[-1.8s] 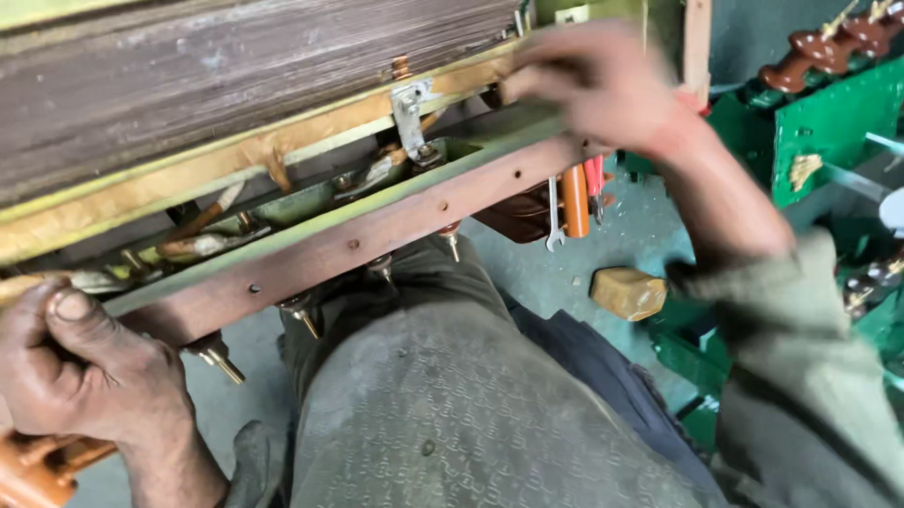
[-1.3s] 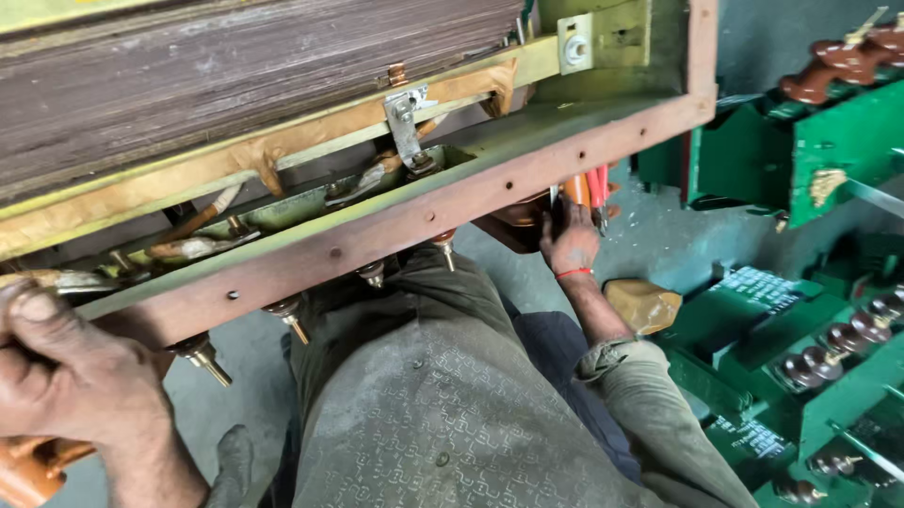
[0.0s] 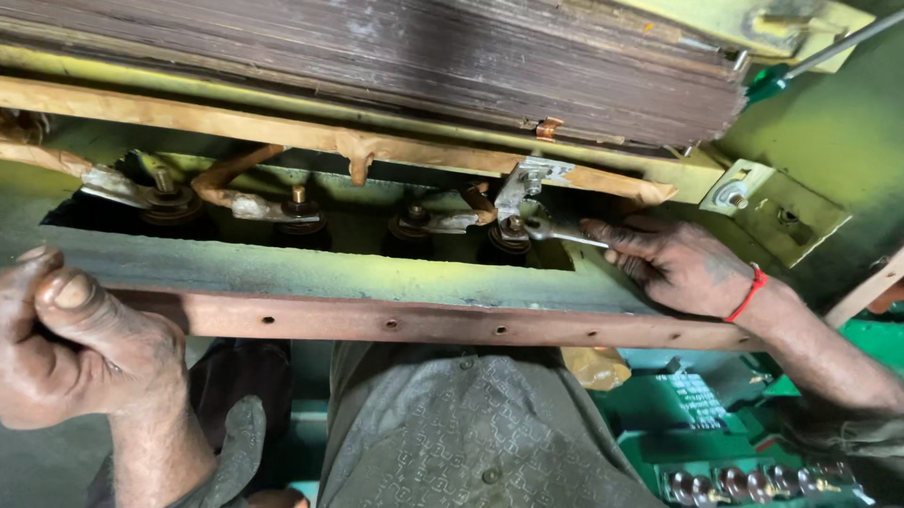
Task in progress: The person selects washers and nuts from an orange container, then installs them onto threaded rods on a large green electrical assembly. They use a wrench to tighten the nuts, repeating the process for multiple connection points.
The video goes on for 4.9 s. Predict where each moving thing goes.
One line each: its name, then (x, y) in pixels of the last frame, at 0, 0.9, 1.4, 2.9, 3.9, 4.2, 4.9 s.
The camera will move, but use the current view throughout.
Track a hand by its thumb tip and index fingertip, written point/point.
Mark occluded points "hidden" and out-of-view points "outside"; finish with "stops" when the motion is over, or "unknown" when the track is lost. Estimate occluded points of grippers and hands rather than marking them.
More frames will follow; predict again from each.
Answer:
small silver open-ended wrench: (568, 234) (657, 369) (611, 279) (608, 305) stops
large silver open-ended wrench: hidden hidden hidden (395, 279) (519, 359) (499, 360) (478, 377)
left hand: (55, 291)/(41, 259) (128, 342)/(135, 310) (335, 337)/(337, 332) (286, 277)/(320, 283) (260, 262)/(268, 269) (310, 353)/(346, 355) (417, 397)/(424, 371)
right hand: (625, 266)/(581, 224) (628, 362)/(634, 345) (578, 305)/(601, 283) (458, 295)/(457, 289) (593, 400)/(588, 370) (560, 409)/(571, 388) (540, 416)/(557, 380)

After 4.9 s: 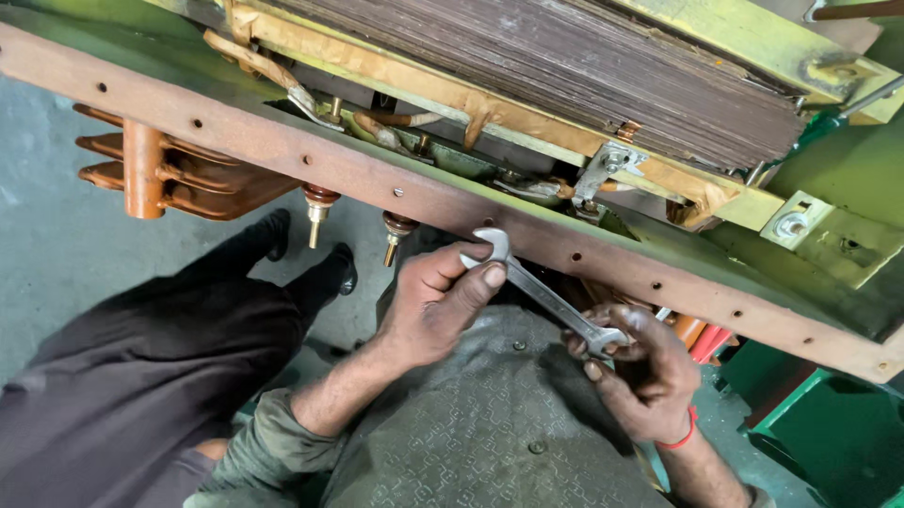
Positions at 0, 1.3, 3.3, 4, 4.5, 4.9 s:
large silver open-ended wrench: (544, 295) (603, 216) (630, 223) (745, 82) (662, 229) (651, 230)
small metal hex nut: (589, 207) (584, 191) (585, 201) (578, 186) (585, 207) (586, 204)
right hand: (593, 365)/(616, 321) (628, 260)/(612, 227) (678, 280)/(648, 221) (768, 53)/(788, 81) (716, 256)/(703, 231) (688, 253)/(672, 234)

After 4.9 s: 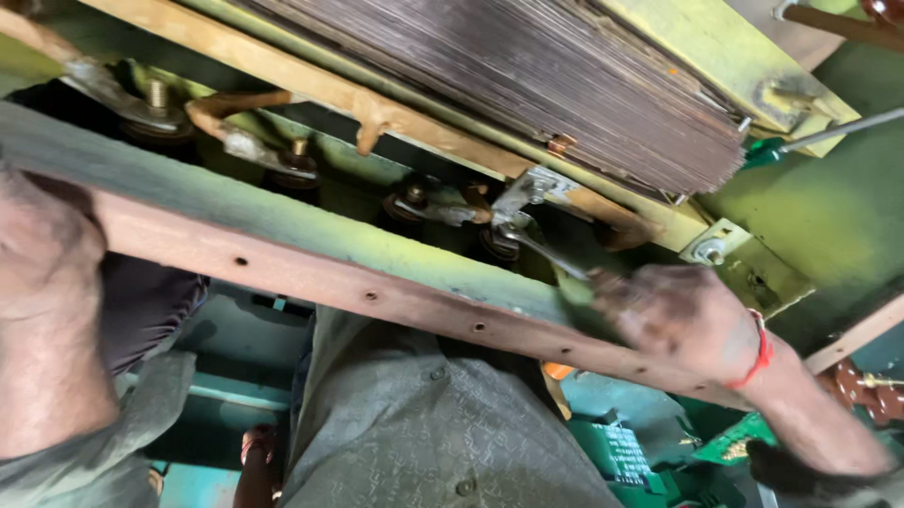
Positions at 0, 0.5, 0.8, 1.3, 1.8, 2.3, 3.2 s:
large silver open-ended wrench: (572, 268) (574, 221) (583, 241) (595, 266) (583, 249) (563, 203) (628, 253)
left hand: (16, 126)/(55, 159) outside/(41, 202) unknown
right hand: (606, 299)/(592, 279) (575, 220)/(587, 201) (471, 149)/(485, 145) (649, 307)/(643, 283) (638, 285)/(617, 258) (547, 209)/(557, 199) (665, 290)/(648, 273)

